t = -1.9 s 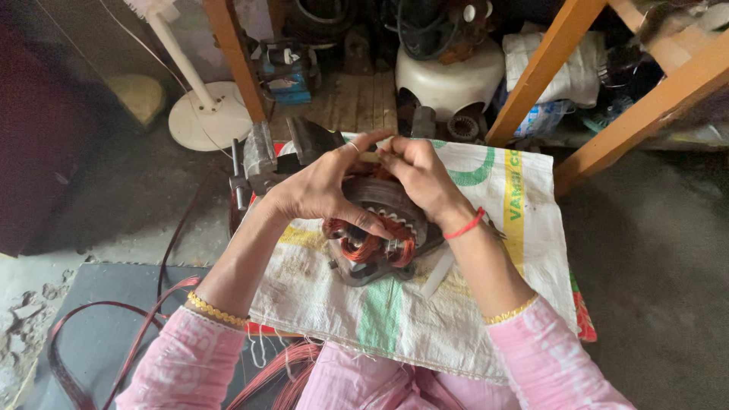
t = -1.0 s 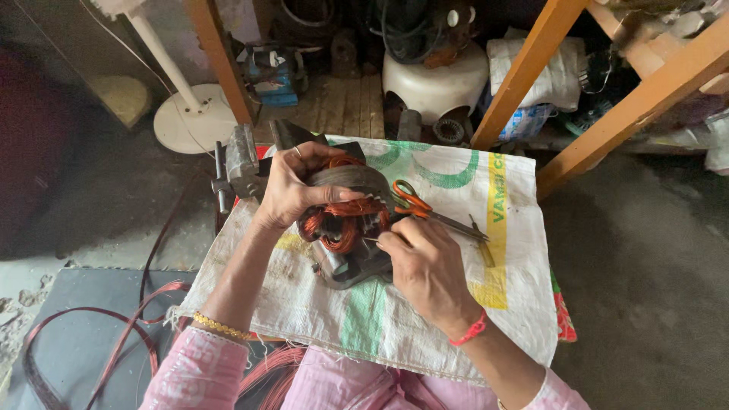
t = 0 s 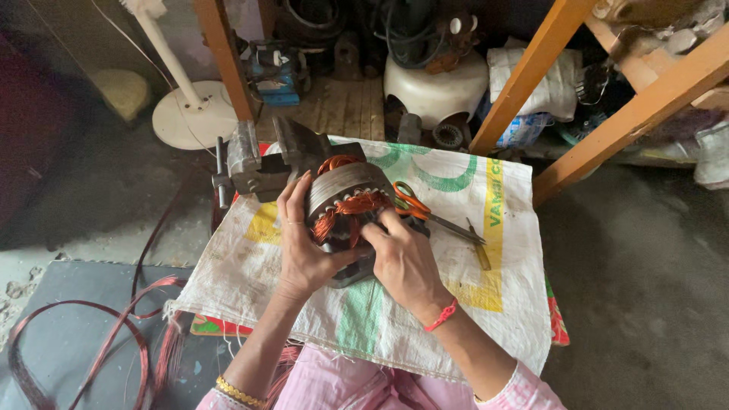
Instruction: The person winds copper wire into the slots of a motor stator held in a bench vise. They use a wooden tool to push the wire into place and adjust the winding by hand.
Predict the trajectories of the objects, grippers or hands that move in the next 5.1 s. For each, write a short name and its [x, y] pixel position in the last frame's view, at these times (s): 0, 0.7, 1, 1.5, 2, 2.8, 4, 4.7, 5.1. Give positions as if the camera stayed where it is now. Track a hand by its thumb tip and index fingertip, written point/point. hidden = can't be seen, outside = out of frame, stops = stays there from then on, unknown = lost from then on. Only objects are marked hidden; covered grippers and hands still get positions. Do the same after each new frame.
left hand: [365, 249]/[303, 172] [371, 259]/[290, 181] [364, 251]/[319, 195] [355, 249]/[323, 199] [359, 251]/[325, 198] [362, 250]/[328, 195] [361, 244]/[312, 198] [362, 244]/[324, 193] [360, 242]/[326, 194]
right hand: [380, 239]/[362, 230] [369, 236]/[354, 233] [367, 239]/[366, 245] [370, 252]/[357, 231] [366, 257]/[356, 238] [390, 239]/[368, 224] [381, 239]/[374, 235] [385, 260]/[375, 235] [387, 251]/[376, 231]

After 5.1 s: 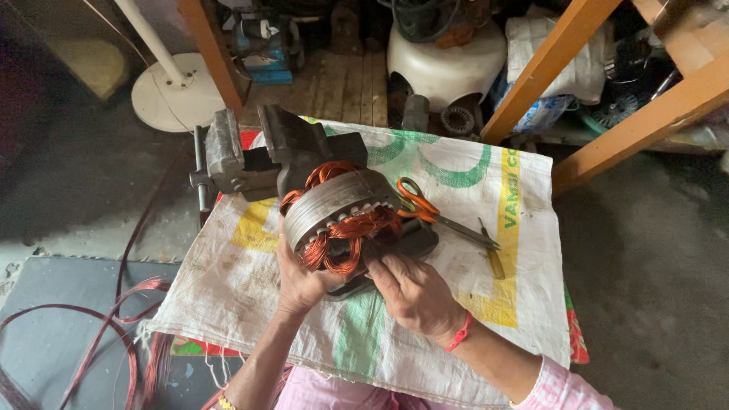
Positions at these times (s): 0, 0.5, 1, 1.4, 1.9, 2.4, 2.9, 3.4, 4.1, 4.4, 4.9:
motor stator with copper windings: [341, 213] [337, 213] [341, 213] [340, 214] [344, 211] [343, 211] [339, 214] [354, 224] [358, 226] [364, 233] [352, 233]
left hand: [353, 266]/[313, 205] [354, 265]/[312, 211] [356, 267]/[290, 204] [352, 266]/[307, 211] [353, 266]/[310, 211] [362, 267]/[315, 212] [359, 268]/[309, 214] [308, 264]/[263, 223] [327, 153]/[350, 163] [358, 150]/[369, 145] [332, 201]/[314, 184]
right hand: [385, 274]/[372, 252] [384, 283]/[368, 258] [386, 266]/[368, 259] [371, 269]/[353, 254] [388, 276]/[374, 251] [390, 266]/[374, 245] [396, 280]/[384, 264] [446, 251]/[462, 215] [395, 246]/[399, 220] [376, 271]/[383, 246] [364, 219]/[357, 215]

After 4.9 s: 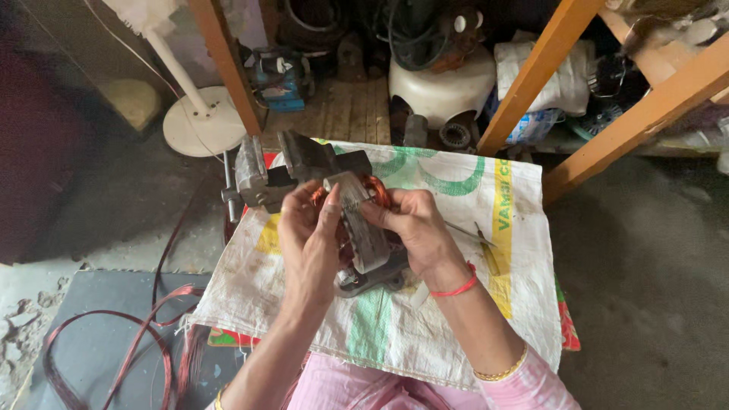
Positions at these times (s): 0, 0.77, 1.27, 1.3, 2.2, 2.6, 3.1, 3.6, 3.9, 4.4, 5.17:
left hand: [336, 190]/[322, 179] [363, 170]/[354, 164] [332, 167]/[334, 172] [328, 166]/[332, 171] [333, 203]/[346, 177] [333, 207]/[362, 180] [335, 208]/[361, 184] [334, 215]/[363, 191] [335, 213]/[360, 192] stops
right hand: [364, 206]/[358, 204] [356, 281]/[358, 258] [377, 263]/[393, 242] [373, 262]/[390, 241] [367, 239]/[366, 258] [363, 258]/[357, 254] [352, 262]/[365, 243] [364, 243]/[361, 240] [365, 253]/[363, 250] [358, 258]/[363, 251] [363, 237]/[366, 232]

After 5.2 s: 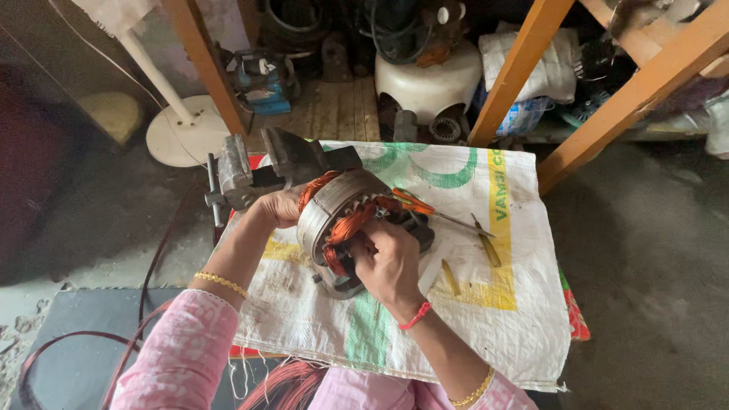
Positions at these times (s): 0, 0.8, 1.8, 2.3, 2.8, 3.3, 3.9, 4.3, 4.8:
left hand: [325, 220]/[350, 189] [327, 216]/[345, 184] [329, 214]/[344, 177] [317, 214]/[345, 184] [327, 222]/[339, 191] [327, 216]/[346, 184] [332, 222]/[348, 209] [327, 221]/[342, 190] [329, 213]/[331, 186]
right hand: [356, 237]/[358, 231] [358, 248]/[348, 237] [364, 252]/[361, 239] [366, 249]/[363, 238] [363, 251]/[364, 244] [353, 260]/[359, 250] [352, 258]/[353, 257] stops

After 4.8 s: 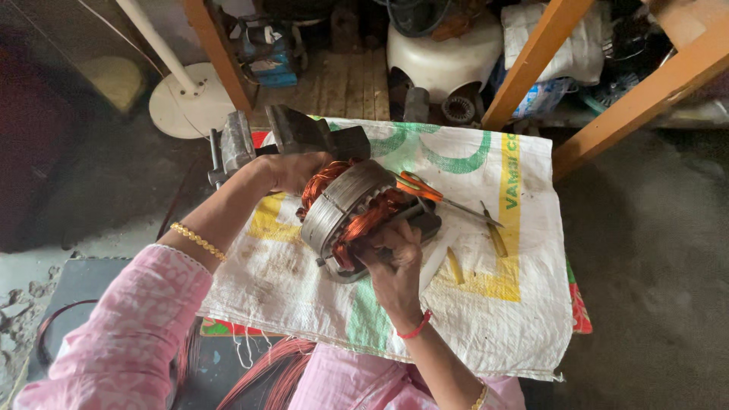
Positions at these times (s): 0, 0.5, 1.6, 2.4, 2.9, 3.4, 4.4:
left hand: [332, 199]/[336, 170] [329, 203]/[336, 170] [331, 201]/[333, 191] [335, 196]/[342, 166] [338, 201]/[347, 172] [336, 185]/[343, 169] [329, 180]/[340, 181]
right hand: [355, 251]/[358, 248] [355, 245]/[365, 230] [354, 239]/[357, 226] [348, 254]/[357, 251] [349, 248]/[358, 251] [351, 263]/[346, 233] [447, 268]/[458, 266]

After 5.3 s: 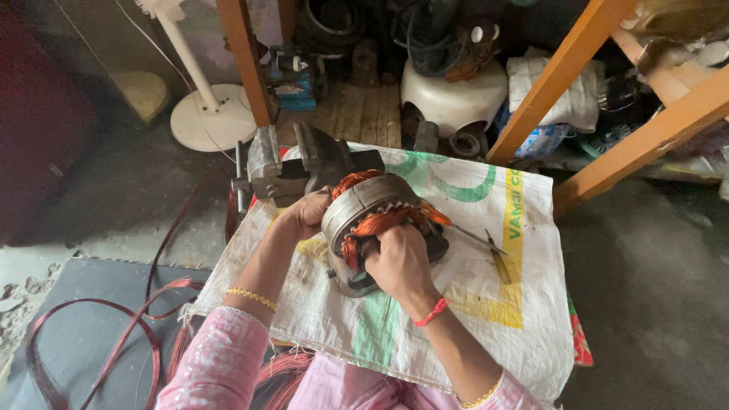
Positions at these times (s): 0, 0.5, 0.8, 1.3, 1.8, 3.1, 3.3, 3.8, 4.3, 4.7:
small flat wooden tool: [410, 265] [374, 252] [377, 251] hidden hidden hidden hidden [375, 259] hidden hidden
right hand: [370, 244]/[378, 250] [377, 261]/[378, 264] [385, 259]/[380, 258] [373, 242]/[380, 252] [373, 243]/[378, 247] [370, 240]/[374, 241] [371, 242]/[370, 238] [375, 262]/[379, 271] [369, 240]/[368, 248] [371, 246]/[371, 243]

